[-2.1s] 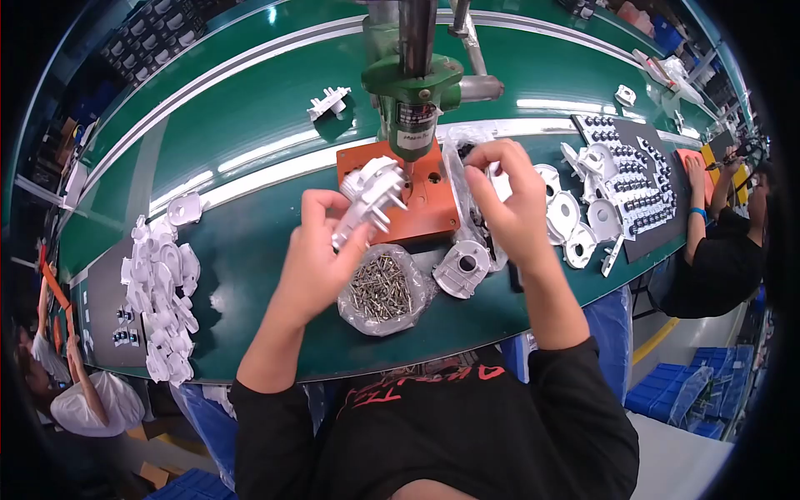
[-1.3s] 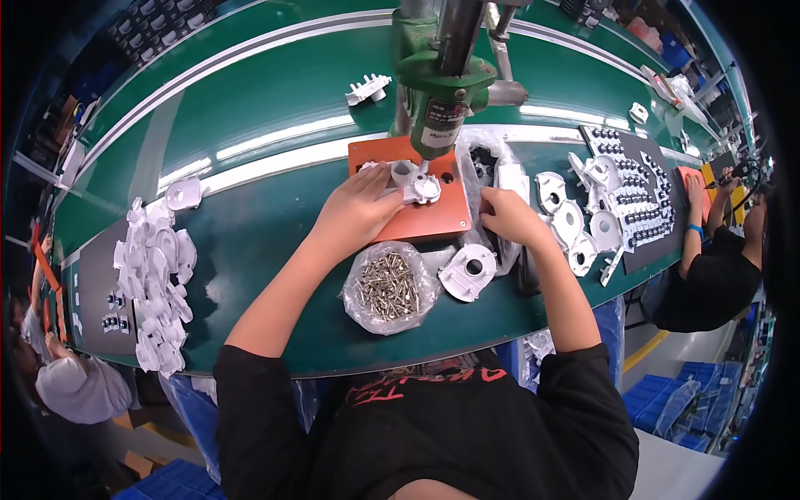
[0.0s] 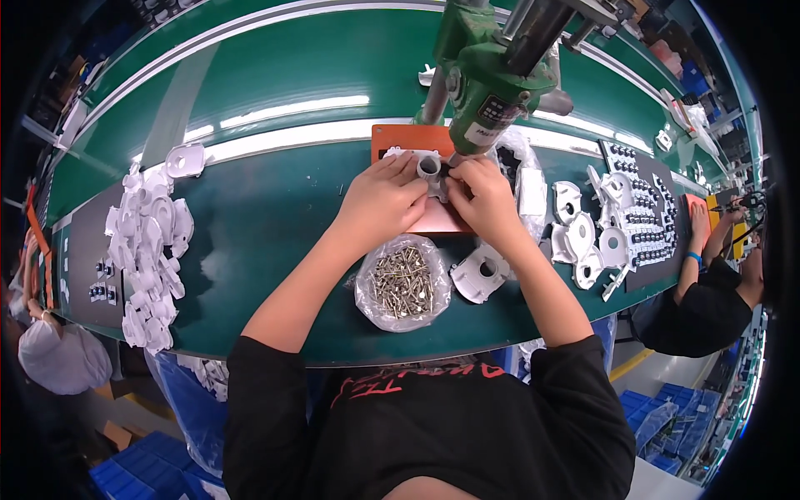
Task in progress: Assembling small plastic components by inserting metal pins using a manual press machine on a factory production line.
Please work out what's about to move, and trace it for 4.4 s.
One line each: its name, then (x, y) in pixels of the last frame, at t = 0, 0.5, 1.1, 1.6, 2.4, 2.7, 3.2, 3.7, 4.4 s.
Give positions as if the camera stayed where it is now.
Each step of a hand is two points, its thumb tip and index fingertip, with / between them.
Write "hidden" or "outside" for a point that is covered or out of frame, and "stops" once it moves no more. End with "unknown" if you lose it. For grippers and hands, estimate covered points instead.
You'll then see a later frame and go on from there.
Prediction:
small metal pin: hidden hidden hidden hidden hidden (445, 219) (452, 165) hidden hidden
right hand: (452, 181)/(455, 176) (450, 195)/(449, 178) (406, 308)/(404, 298) (401, 305)/(397, 296) (401, 301)/(401, 293) (455, 215)/(455, 209) (459, 166)/(459, 160) (455, 212)/(453, 170) (619, 77)/(612, 80)

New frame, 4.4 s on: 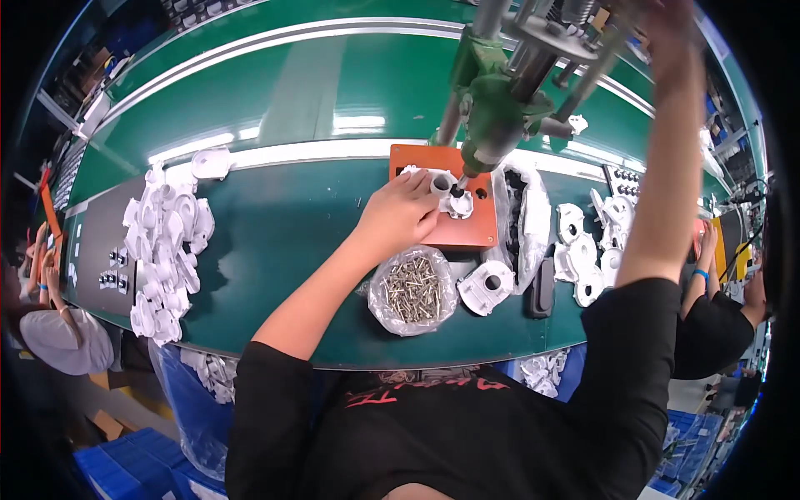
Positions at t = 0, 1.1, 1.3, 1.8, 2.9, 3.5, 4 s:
white plastic housing assembly: (448, 194) (386, 106) (424, 100) stops
white plastic cover: hidden hidden (205, 166) (205, 166) (291, 131) (422, 205) (418, 230)
white plastic housing base: (582, 255) hidden hidden (598, 241) (575, 240) (437, 211) (427, 225)
press lever with red knob: (600, 65) (564, 67) stops
left hand: (434, 210)/(428, 202) (393, 126)/(372, 112) (306, 136)/(281, 111) (207, 195)/(173, 176) (257, 118)/(260, 116) (418, 177)/(421, 188) (448, 231)/(437, 198)
right hand: (614, 101)/(608, 104) (579, 225)/(585, 212) (564, 249)/(576, 228) (599, 244)/(602, 227) (563, 244)/(566, 223) (449, 221)/(447, 156) (447, 235)/(437, 199)

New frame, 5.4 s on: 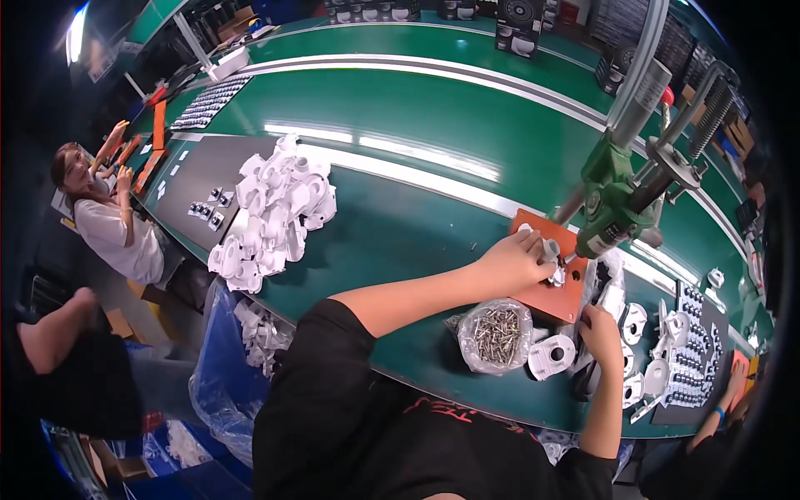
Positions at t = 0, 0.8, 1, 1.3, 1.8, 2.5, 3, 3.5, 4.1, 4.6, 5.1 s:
press lever with red knob: (666, 122) (666, 122) (666, 122) hidden hidden hidden hidden hidden hidden (671, 130) (657, 296)
small black plastic cap: hidden (590, 313) (602, 315) (577, 272) (561, 265) stops
small metal pin: hidden hidden hidden hidden hidden hidden (506, 318) (567, 267) (563, 266) (559, 264) hidden
right hand: (583, 325)/(585, 316) (590, 315)/(591, 311) (607, 315)/(609, 311) (585, 278)/(586, 266) (566, 273)/(568, 267) (509, 326)/(512, 315) (514, 322)/(516, 316) (574, 269)/(574, 265) (564, 274)/(565, 259) (687, 102)/(675, 97) (635, 377)/(658, 369)

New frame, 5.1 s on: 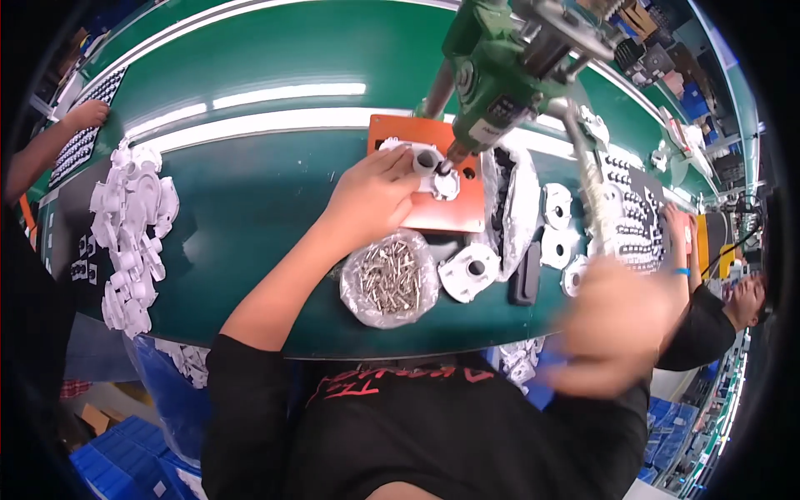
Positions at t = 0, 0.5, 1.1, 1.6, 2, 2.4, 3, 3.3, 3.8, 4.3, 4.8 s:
white plastic cover: (425, 170) (450, 177) (320, 97) (287, 59) stops
white plastic housing base: (435, 174) (459, 182) (321, 88) (286, 55) stops
white plastic cover: hidden hidden hidden (151, 186) (153, 170) (188, 109) (461, 238) (460, 244) (470, 254) (428, 182) (435, 169)
white plastic housing base: (556, 205) (556, 205) (556, 205) (565, 191) (567, 208) (561, 233) (513, 255) (506, 254) (512, 264) (454, 188) (460, 174)
press lever with red knob: (590, 181) (571, 72) stops
left hand: (405, 191)/(411, 179) (406, 162)/(416, 130) (309, 101)/(303, 85) (164, 208)/(138, 180) (172, 189)/(137, 166) (188, 105)/(174, 92) (455, 300)/(457, 243) (452, 297)/(451, 248) (455, 299)/(459, 262) (402, 196)/(406, 187) (422, 189)/(421, 178)
right hand: (591, 293)/(620, 280) (628, 24)/(598, 19) (551, 215)/(562, 195) (555, 197)/(572, 176) (563, 215)/(580, 188) (587, 217)/(554, 178) (506, 214)/(454, 195) (499, 215)/(450, 200) (500, 221)/(457, 211) (511, 213)/(510, 201) (508, 208)/(510, 200)

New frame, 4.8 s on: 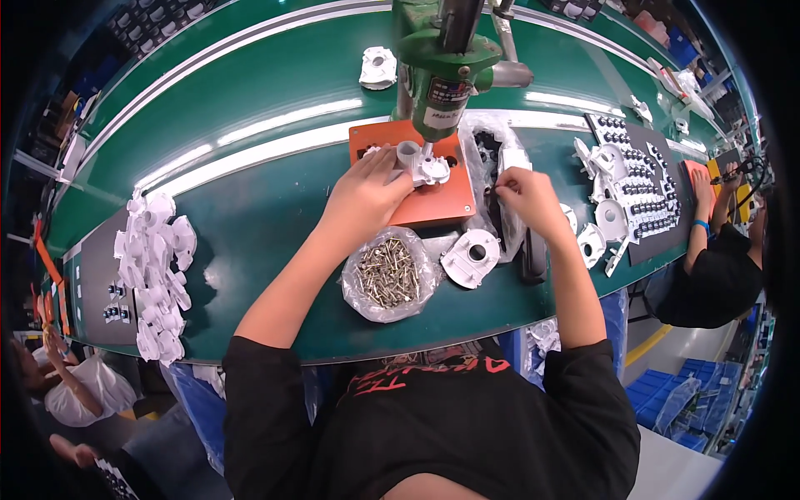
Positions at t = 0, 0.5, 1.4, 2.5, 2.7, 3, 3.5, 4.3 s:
white plastic cover: (412, 166) (413, 169) (418, 170) (420, 167) (424, 166) (426, 167) (443, 158) (441, 159)
white plastic housing base: (422, 166) (423, 172) (428, 173) (432, 170) (437, 170) (438, 170) (455, 159) (453, 159)
small black plastic cap: (495, 187) (444, 159) (427, 162) (422, 163) (426, 162) (421, 163) hidden hidden
small metal pin: hidden hidden hidden (407, 227) (444, 160) (430, 159) hidden hidden
right hand: (499, 189)/(501, 181) (452, 156)/(452, 151) (433, 159)/(438, 134) (417, 225)/(417, 216) (449, 164)/(449, 162) (439, 157)/(436, 151) (451, 156)/(448, 147) (445, 153)/(448, 134)

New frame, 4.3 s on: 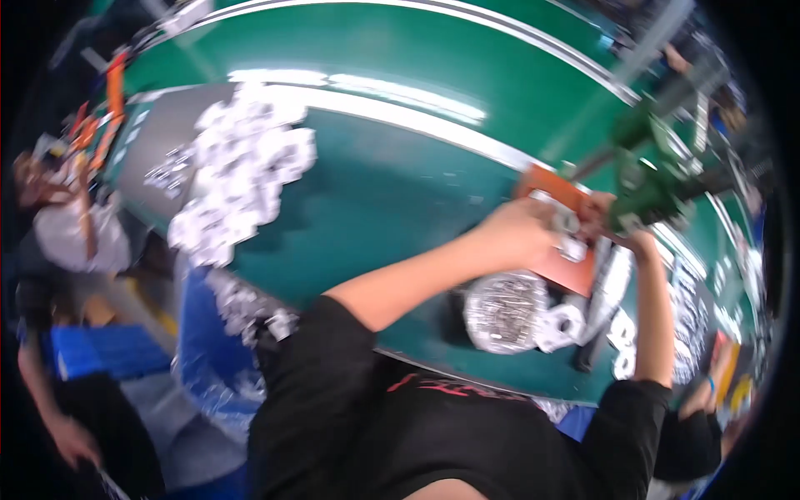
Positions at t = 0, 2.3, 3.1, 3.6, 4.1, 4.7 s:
white plastic cover: (560, 226) (534, 214) (461, 49) stops
white plastic housing base: (568, 232) (544, 212) (463, 44) stops
white plastic cover: (295, 152) (295, 152) (293, 133) (288, 127) (351, 164) (566, 301)
white plastic housing base: (642, 332) (642, 332) (642, 332) (659, 333) (666, 328) (649, 328)
left hand: (548, 251)/(543, 241) (558, 213)/(558, 193) (311, 158)/(301, 142) (298, 140)/(297, 126) (345, 170)/(357, 154) (587, 295)/(593, 275)
right hand: (585, 233)/(595, 219) (683, 293)/(684, 271) (618, 306)/(636, 289) (620, 297)/(631, 293) (629, 301)/(648, 294) (570, 339)/(621, 272)

